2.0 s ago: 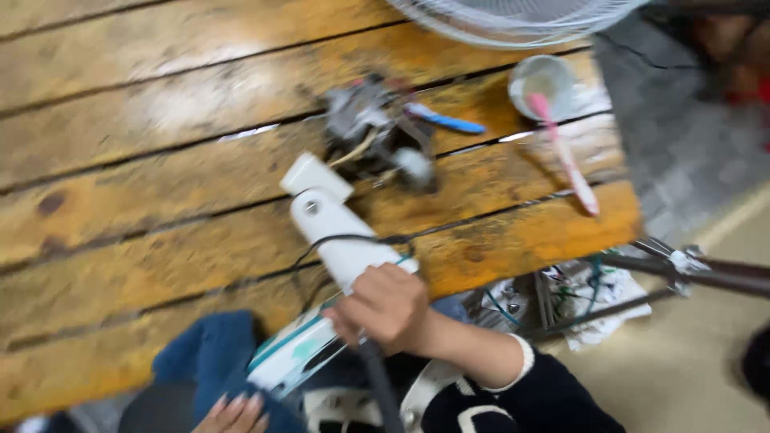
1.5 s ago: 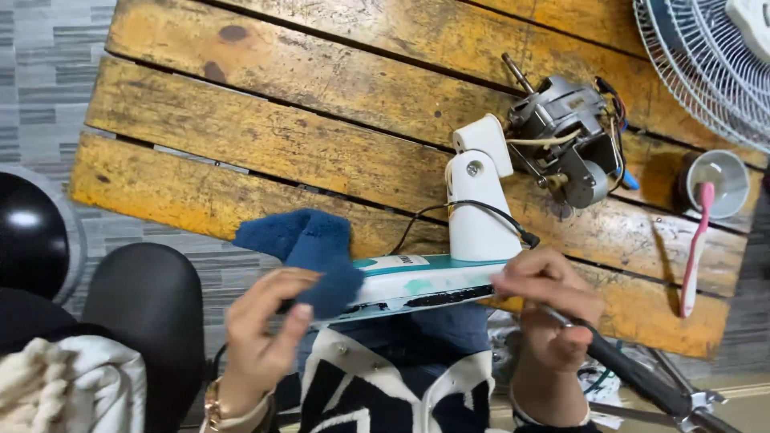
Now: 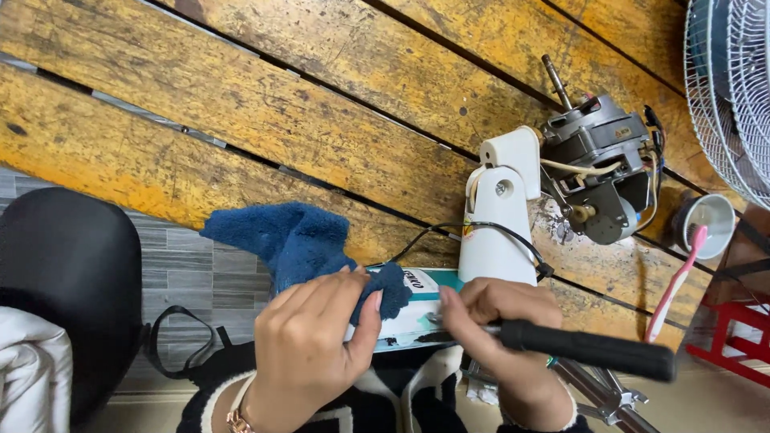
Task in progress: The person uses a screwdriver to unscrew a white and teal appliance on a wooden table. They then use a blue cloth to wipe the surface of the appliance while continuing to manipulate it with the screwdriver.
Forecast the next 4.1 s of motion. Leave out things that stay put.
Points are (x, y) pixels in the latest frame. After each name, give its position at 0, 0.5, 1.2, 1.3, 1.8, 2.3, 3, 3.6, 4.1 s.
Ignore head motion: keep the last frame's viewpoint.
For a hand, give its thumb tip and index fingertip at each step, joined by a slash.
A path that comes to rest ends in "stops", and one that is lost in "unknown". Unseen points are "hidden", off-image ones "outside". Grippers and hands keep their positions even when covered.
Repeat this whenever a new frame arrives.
black-handled screwdriver: (553, 343) (554, 343) (555, 351) (552, 339) (552, 350) (550, 342) (544, 347) (551, 357) (548, 364)
blue cloth: (303, 244) (309, 244) (309, 242) (308, 241) (310, 242) (308, 242) (325, 252) (296, 243) (297, 244)
left hand: (374, 295)/(367, 281) (375, 293)/(368, 279) (376, 295)/(368, 278) (377, 295)/(368, 278) (377, 294)/(369, 277) (377, 295)/(368, 278) (374, 301)/(372, 278) (325, 286)/(330, 268) (325, 287)/(330, 267)
right hand: (437, 298)/(486, 341) (440, 295)/(490, 335) (436, 297)/(487, 340) (433, 300)/(482, 340) (436, 300)/(488, 337) (434, 299)/(481, 338) (444, 309)/(480, 344) (486, 344)/(495, 358) (487, 354)/(485, 357)

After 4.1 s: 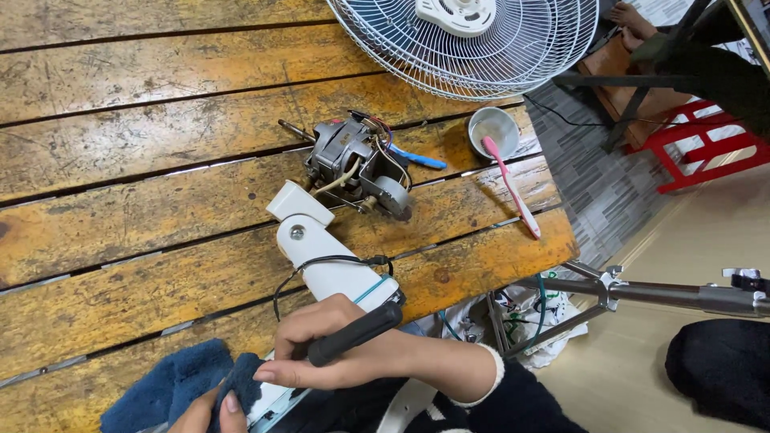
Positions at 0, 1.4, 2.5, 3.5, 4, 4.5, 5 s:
black-handled screwdriver: (342, 340) (344, 344) (339, 356) stops
blue cloth: (183, 382) (184, 383) (154, 385) stops
left hand: (231, 397)/(234, 377) (227, 398)/(227, 383) (218, 394)/(218, 380) stops
right hand: (262, 375)/(290, 372) (269, 376)/(295, 375) (261, 357)/(305, 364) stops

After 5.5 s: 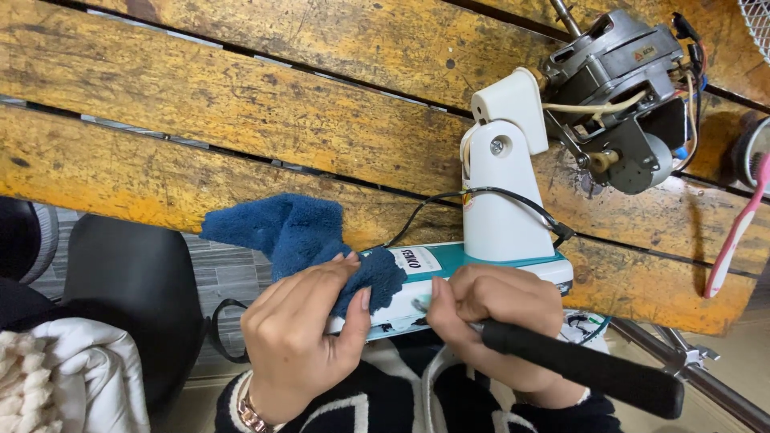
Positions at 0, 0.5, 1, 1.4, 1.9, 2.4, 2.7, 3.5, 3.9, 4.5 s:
black-handled screwdriver: (544, 351) (547, 344) (546, 338) (544, 344) (654, 322) (661, 324) (655, 327) (584, 345) (565, 337) (564, 334)
blue cloth: (301, 233) (301, 234) (301, 234) (302, 234) (317, 252) (334, 245) (320, 226) (320, 236) (316, 228) (314, 227)
left hand: (360, 286)/(357, 270) (361, 286)/(358, 269) (362, 286)/(358, 268) (361, 286)/(358, 268) (329, 343)/(341, 307) (418, 334)/(421, 317) (415, 257)/(397, 249) (383, 273)/(370, 284) (378, 271)/(366, 283) (377, 269)/(363, 283)
right hand: (432, 286)/(485, 324) (429, 284)/(485, 325) (429, 280)/(483, 322) (428, 283)/(486, 323) (554, 262)/(585, 305) (553, 275)/(586, 310) (544, 270)/(582, 309) (456, 298)/(509, 331) (450, 281)/(504, 317) (449, 279)/(507, 317)

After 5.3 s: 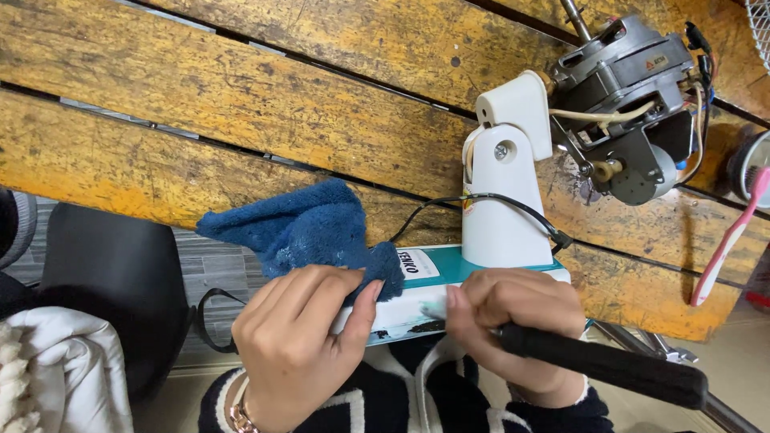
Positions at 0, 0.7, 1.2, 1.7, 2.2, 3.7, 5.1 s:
black-handled screwdriver: (561, 351) (565, 345) (567, 350) (555, 343) (523, 343) (532, 351) (534, 350)
blue cloth: (309, 229) (309, 229) (308, 229) (321, 236) (297, 228) (287, 217) (301, 223)
left hand: (374, 278)/(358, 288) (374, 277)/(358, 290) (373, 275)/(358, 289) (370, 280)/(360, 282) (314, 263)/(302, 255) (301, 253)/(292, 244) (318, 258)/(310, 250)
right hand: (446, 294)/(506, 333) (444, 291)/(507, 332) (444, 292)/(507, 332) (448, 302)/(494, 336) (467, 310)/(505, 346) (474, 325)/(517, 357) (477, 323)/(516, 356)

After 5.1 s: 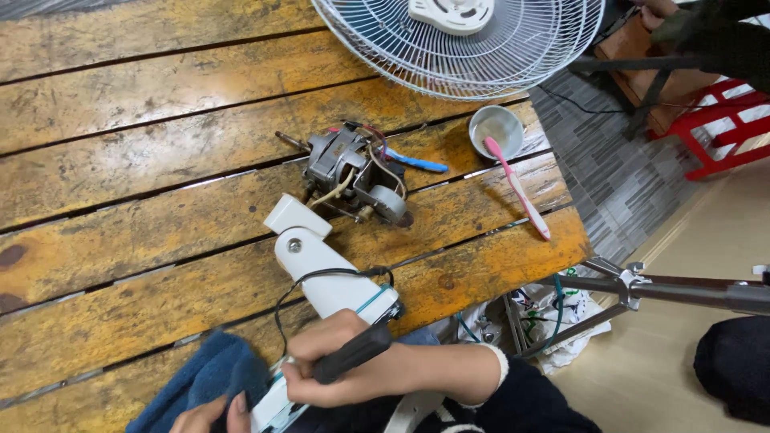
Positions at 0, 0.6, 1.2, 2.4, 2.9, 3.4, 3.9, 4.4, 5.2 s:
black-handled screwdriver: (339, 361) (333, 357) (332, 369) (333, 365) (328, 365) (326, 363) (322, 362) (322, 365) (327, 376)
blue cloth: (209, 378) (159, 395) (159, 392) (154, 396) (154, 396) (153, 395) (153, 396) (153, 396) (198, 382)
left hand: (237, 397)/(230, 395) (226, 393)/(221, 402) (223, 394)/(217, 401) (220, 394)/(215, 403) (219, 394)/(214, 404) (217, 393)/(213, 403) (220, 393)/(214, 402) (220, 394)/(214, 401) (235, 402)/(233, 405)
right hand: (283, 370)/(323, 374) (255, 385)/(300, 384) (264, 373)/(305, 376) (265, 372)/(304, 376) (260, 379)/(300, 378) (258, 378)/(299, 378) (253, 384)/(294, 381) (254, 382)/(295, 379) (260, 380)/(307, 383)

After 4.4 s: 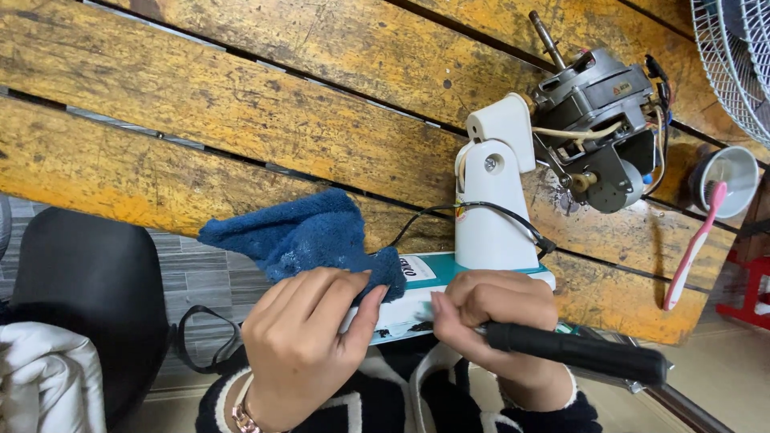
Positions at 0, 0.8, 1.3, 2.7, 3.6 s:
black-handled screwdriver: (544, 344) (518, 348) (515, 347) (515, 346) (516, 352)
blue cloth: (308, 237) (339, 245) (339, 246) (337, 247) (326, 244)
left hand: (381, 282)/(365, 283) (364, 288)/(356, 287) (362, 288)/(353, 285) (358, 287)/(350, 285) (345, 285)/(337, 278)
right hand: (430, 298)/(487, 329) (452, 307)/(498, 342) (450, 312)/(490, 342) (456, 314)/(493, 344) (459, 313)/(498, 347)

